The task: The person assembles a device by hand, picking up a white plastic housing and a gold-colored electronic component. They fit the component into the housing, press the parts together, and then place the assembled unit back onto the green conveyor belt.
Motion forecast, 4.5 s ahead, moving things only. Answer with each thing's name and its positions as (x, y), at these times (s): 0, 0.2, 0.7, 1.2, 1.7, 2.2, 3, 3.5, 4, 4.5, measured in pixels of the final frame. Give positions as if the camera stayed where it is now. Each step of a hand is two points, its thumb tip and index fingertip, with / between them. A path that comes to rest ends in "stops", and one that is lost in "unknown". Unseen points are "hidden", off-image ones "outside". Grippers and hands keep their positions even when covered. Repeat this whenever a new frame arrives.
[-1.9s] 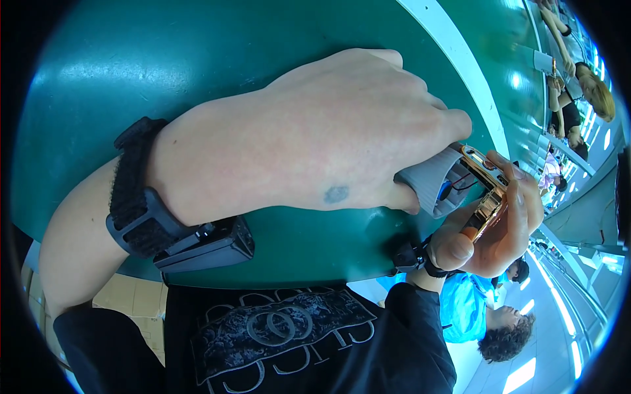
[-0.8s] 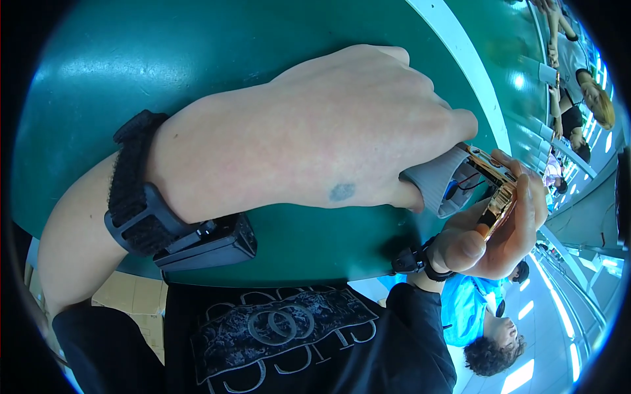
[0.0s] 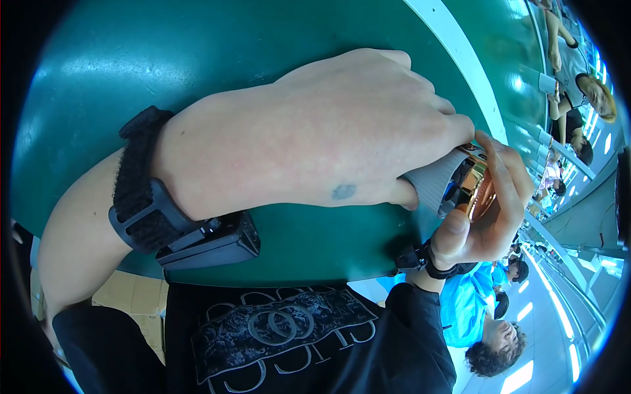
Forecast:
white ribbed plastic housing: (436, 183) (436, 182) (438, 187) (435, 192) (441, 190) (434, 186) (430, 185) (465, 150) (454, 150) (420, 155)
gold lid with electronic panel: (479, 187) (470, 183) (488, 194) (488, 202) (496, 195) (476, 184) (467, 195) (516, 142) (497, 142) (492, 181)
left hand: (392, 185)/(438, 137) (389, 179)/(433, 137) (389, 188)/(432, 139) (390, 190)/(431, 137) (410, 182)/(438, 135) (394, 179)/(427, 133) (390, 172)/(415, 137) (460, 188)/(431, 129) (460, 175)/(460, 96) (412, 194)/(457, 110)
right hand: (439, 211)/(488, 155) (435, 208)/(482, 152) (463, 262)/(514, 183) (482, 276)/(506, 188) (487, 244)/(515, 200) (451, 213)/(489, 181) (419, 210)/(464, 171) (390, 203)/(539, 126) (415, 202)/(505, 106) (496, 234)/(490, 129)

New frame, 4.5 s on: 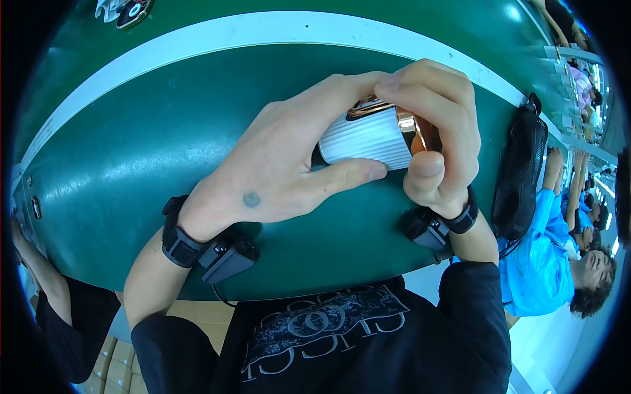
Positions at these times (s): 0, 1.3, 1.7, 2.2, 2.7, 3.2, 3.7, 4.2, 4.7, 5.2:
white ribbed plastic housing: (363, 140) (378, 135) (385, 140) (381, 135) (392, 142) (404, 147) (389, 151) (400, 144) (389, 158) hidden
gold lid with electronic panel: (412, 128) (418, 112) (429, 115) (452, 145) (430, 145) (413, 140) (409, 131) (432, 132) (424, 138) (440, 158)
left hand: (372, 176)/(380, 82) (376, 168)/(390, 78) (379, 172)/(395, 83) (361, 171)/(386, 92) (368, 169)/(392, 103) (370, 166)/(393, 106) (370, 154)/(358, 117) (390, 137)/(381, 106) (379, 167)/(380, 134) (340, 170)/(336, 139)
right hand: (437, 181)/(395, 81) (423, 148)/(433, 91) (446, 154)/(449, 95) (469, 201)/(479, 126) (444, 205)/(451, 134) (424, 189)/(438, 118) (420, 157)/(429, 94) (449, 170)/(454, 105) (435, 170)/(443, 107) (489, 187)/(456, 104)

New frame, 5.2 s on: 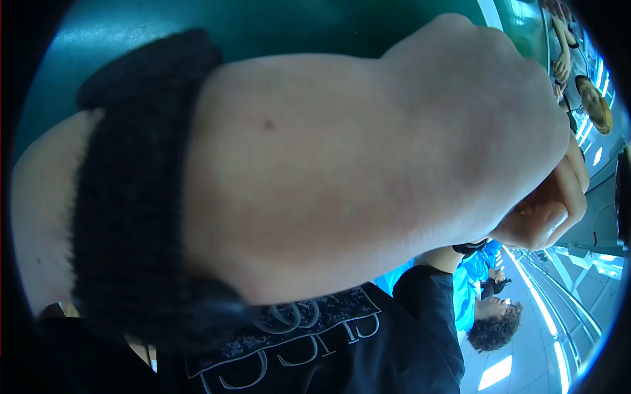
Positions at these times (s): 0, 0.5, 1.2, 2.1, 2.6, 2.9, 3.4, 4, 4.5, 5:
white ribbed plastic housing: hidden hidden hidden (488, 157) (484, 148) (467, 141) (470, 137) (473, 147) (463, 145) (496, 140)
gold lid with electronic panel: (532, 168) (530, 187) hidden (523, 151) (519, 144) (521, 161) (523, 164) (518, 171) (500, 155) (529, 134)
left hand: (450, 119)/(455, 87) (443, 119)/(443, 83) (444, 115)/(439, 75) (487, 145)/(476, 110) (471, 184)/(468, 127) (440, 163)/(473, 105) (442, 153)/(478, 98) (442, 160)/(473, 114) (449, 160)/(457, 113) (499, 174)/(470, 120)
right hand: (558, 208)/(553, 139) (564, 219)/(553, 137) (555, 191)/(546, 135) (548, 168)/(526, 118) (547, 154)/(526, 115) (550, 201)/(537, 141) (549, 221)/(541, 146) (546, 210)/(531, 146) (513, 162)/(506, 134) (464, 163)/(514, 106)

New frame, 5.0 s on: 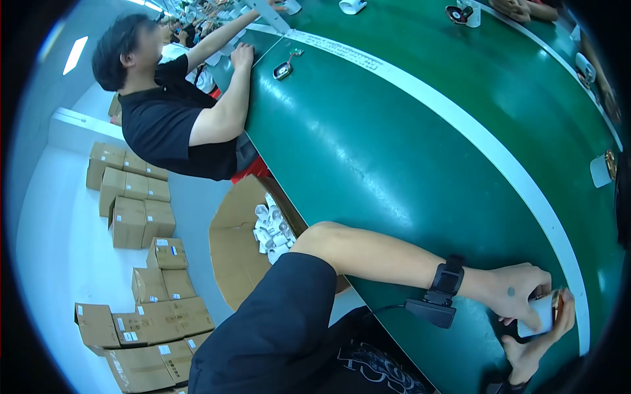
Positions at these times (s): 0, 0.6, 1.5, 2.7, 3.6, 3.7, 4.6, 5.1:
white ribbed plastic housing: (536, 315) (573, 254) (547, 158) (553, 170) stops
gold lid with electronic panel: (557, 306) (586, 245) (550, 139) (563, 155) stops
white ribbed plastic housing: (586, 67) (586, 67) hidden (572, 274) (544, 280) stops
gold lid with electronic panel: (584, 79) (584, 79) (584, 79) (568, 292) (566, 270) stops
left hand: (531, 335)/(531, 307) (571, 267)/(565, 223) (533, 145)/(532, 120) (543, 277)/(551, 268) (528, 301)/(565, 264) (528, 300)/(564, 262) (538, 298)/(553, 270) (542, 296)/(558, 263)
right hand: (517, 332)/(564, 294) (579, 259)/(575, 231) unknown

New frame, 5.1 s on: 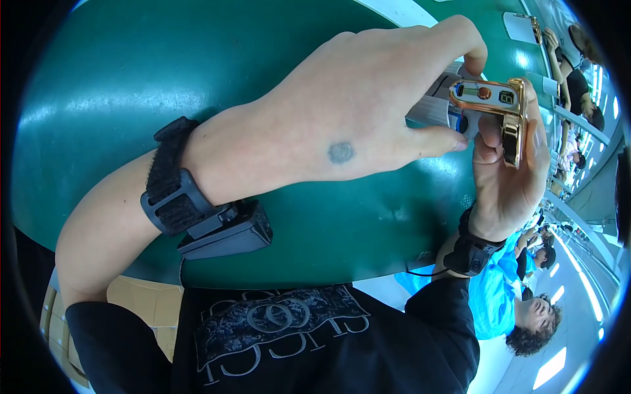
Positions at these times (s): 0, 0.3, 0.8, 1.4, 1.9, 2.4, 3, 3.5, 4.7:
white ribbed plastic housing: (441, 104) (445, 107) (446, 110) (447, 115) (446, 115) (446, 119) (447, 120) (446, 119) (441, 116)
gold lid with electronic panel: (511, 112) (511, 123) (507, 125) (504, 133) (506, 130) (503, 120) (503, 126) (510, 130) (484, 120)
left hand: (453, 136)/(462, 74) (455, 146)/(468, 71) (453, 148)/(468, 73) (454, 154)/(469, 76) (454, 154)/(468, 77) (449, 152)/(461, 75) stops
right hand: (550, 136)/(509, 78) (545, 150)/(513, 78) (534, 137)/(505, 76) (526, 141)/(513, 74) (523, 127)/(517, 78) (531, 125)/(508, 73) (527, 129)/(511, 86) (532, 146)/(520, 89) (492, 118)/(504, 91)

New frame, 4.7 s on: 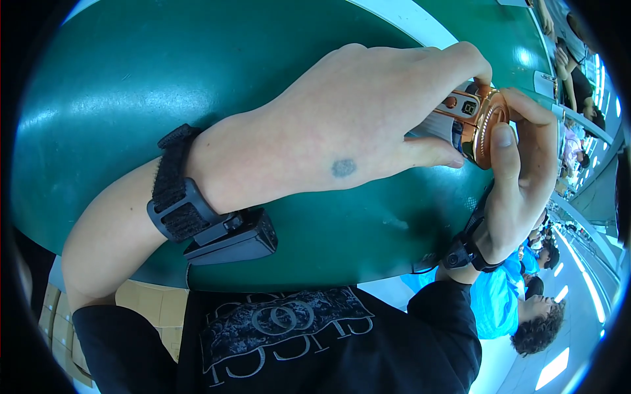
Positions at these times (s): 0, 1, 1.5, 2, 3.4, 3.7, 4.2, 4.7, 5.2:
white ribbed plastic housing: (442, 123) (532, 157) (530, 173) (542, 79) (596, 149) (596, 149) (596, 149) hidden hidden
gold lid with electronic panel: (485, 125) (510, 86) (500, 92) (547, 83) (575, 122) (575, 122) (575, 122) hidden hidden
white ribbed plastic housing: hidden hidden hidden hidden (432, 149) (414, 137) (420, 159) (338, 213) (369, 186)
gold lid with electronic panel: hidden hidden hidden hidden (407, 96) (440, 147) (444, 134) (400, 179) (396, 105)
left hand: (448, 157)/(455, 84) (444, 187)/(452, 58) (409, 182)/(437, 59) unknown
right hand: (493, 124)/(505, 95) (506, 198)/(482, 71) (504, 183)/(470, 72) (491, 64)/(545, 74) (458, 66)/(397, 33) (444, 148)/(423, 59) (387, 179)/(431, 62) (330, 198)/(414, 104) (364, 124)/(392, 92)

